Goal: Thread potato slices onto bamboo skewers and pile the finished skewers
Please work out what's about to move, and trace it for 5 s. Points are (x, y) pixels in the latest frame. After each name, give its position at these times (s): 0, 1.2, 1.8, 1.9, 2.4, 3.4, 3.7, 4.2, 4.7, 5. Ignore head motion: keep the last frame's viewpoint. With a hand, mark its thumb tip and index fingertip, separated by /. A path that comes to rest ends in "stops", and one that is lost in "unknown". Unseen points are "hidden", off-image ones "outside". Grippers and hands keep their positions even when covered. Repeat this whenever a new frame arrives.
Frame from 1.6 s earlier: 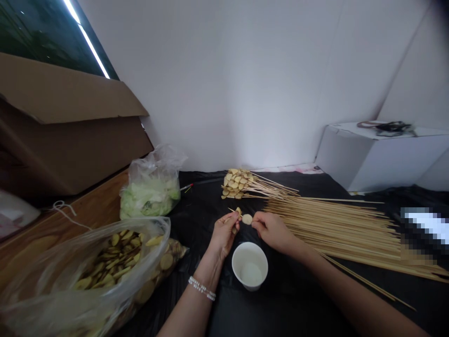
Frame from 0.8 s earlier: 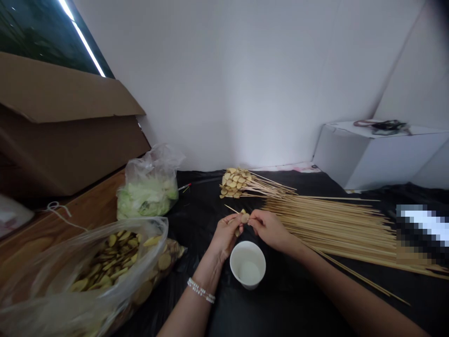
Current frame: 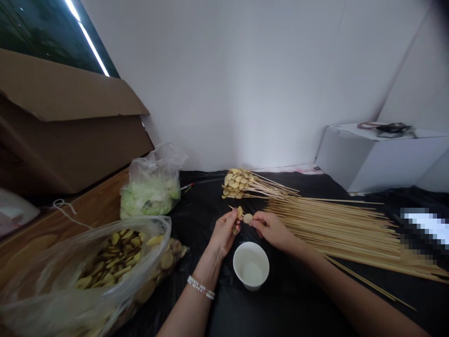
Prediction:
left hand: (241, 211)/(242, 214) (248, 217)/(247, 219) (246, 216)/(244, 218) (247, 216)/(244, 220) (249, 218)/(247, 222) (230, 213)/(231, 204) (229, 216)/(232, 206) (233, 212)/(232, 208) (229, 211)/(230, 207) (228, 210)/(233, 207)

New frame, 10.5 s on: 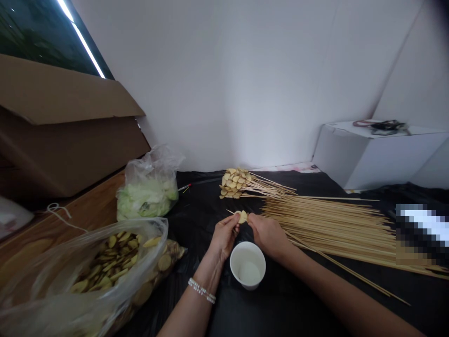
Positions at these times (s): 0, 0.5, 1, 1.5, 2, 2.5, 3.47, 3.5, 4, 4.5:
left hand: (239, 213)/(238, 215) (243, 217)/(242, 217) (243, 215)/(242, 216) (244, 216)/(242, 218) (246, 216)/(243, 220) (245, 218)/(243, 216) (250, 222)/(248, 220) (250, 222)/(249, 220) (226, 224)/(229, 203) (229, 216)/(229, 203)

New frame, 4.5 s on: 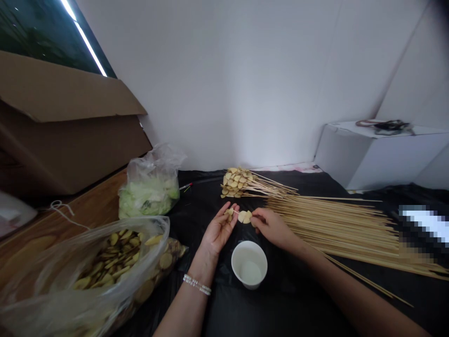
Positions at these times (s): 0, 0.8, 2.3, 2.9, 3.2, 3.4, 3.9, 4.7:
small half-round potato slice: (229, 213) (229, 208) (222, 206) stops
left hand: (230, 215)/(230, 203) (228, 211)/(226, 207) (222, 209)/(220, 206) (223, 208)/(223, 206) (223, 209)/(223, 207) (223, 209)/(222, 208) (224, 207)/(222, 207) (227, 209)/(226, 208)
right hand: (252, 219)/(251, 223) (250, 224)/(253, 228) (250, 223)/(254, 233) (250, 222)/(254, 232) (253, 222)/(252, 229) (254, 222)/(253, 226) stops

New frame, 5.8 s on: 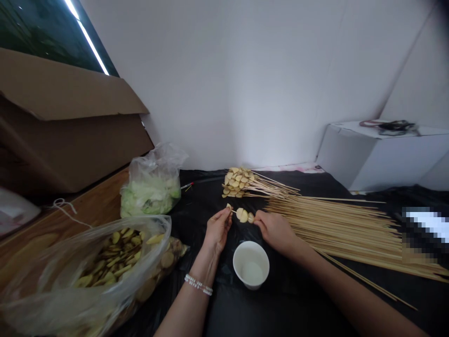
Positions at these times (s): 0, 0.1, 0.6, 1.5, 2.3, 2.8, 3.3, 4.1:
left hand: (232, 209)/(231, 208) (233, 209)/(232, 209) (234, 209)/(233, 209) (235, 210)/(235, 210) (237, 210)/(237, 210) (234, 208)/(235, 209) (228, 208)/(229, 207) (222, 210)/(222, 206)

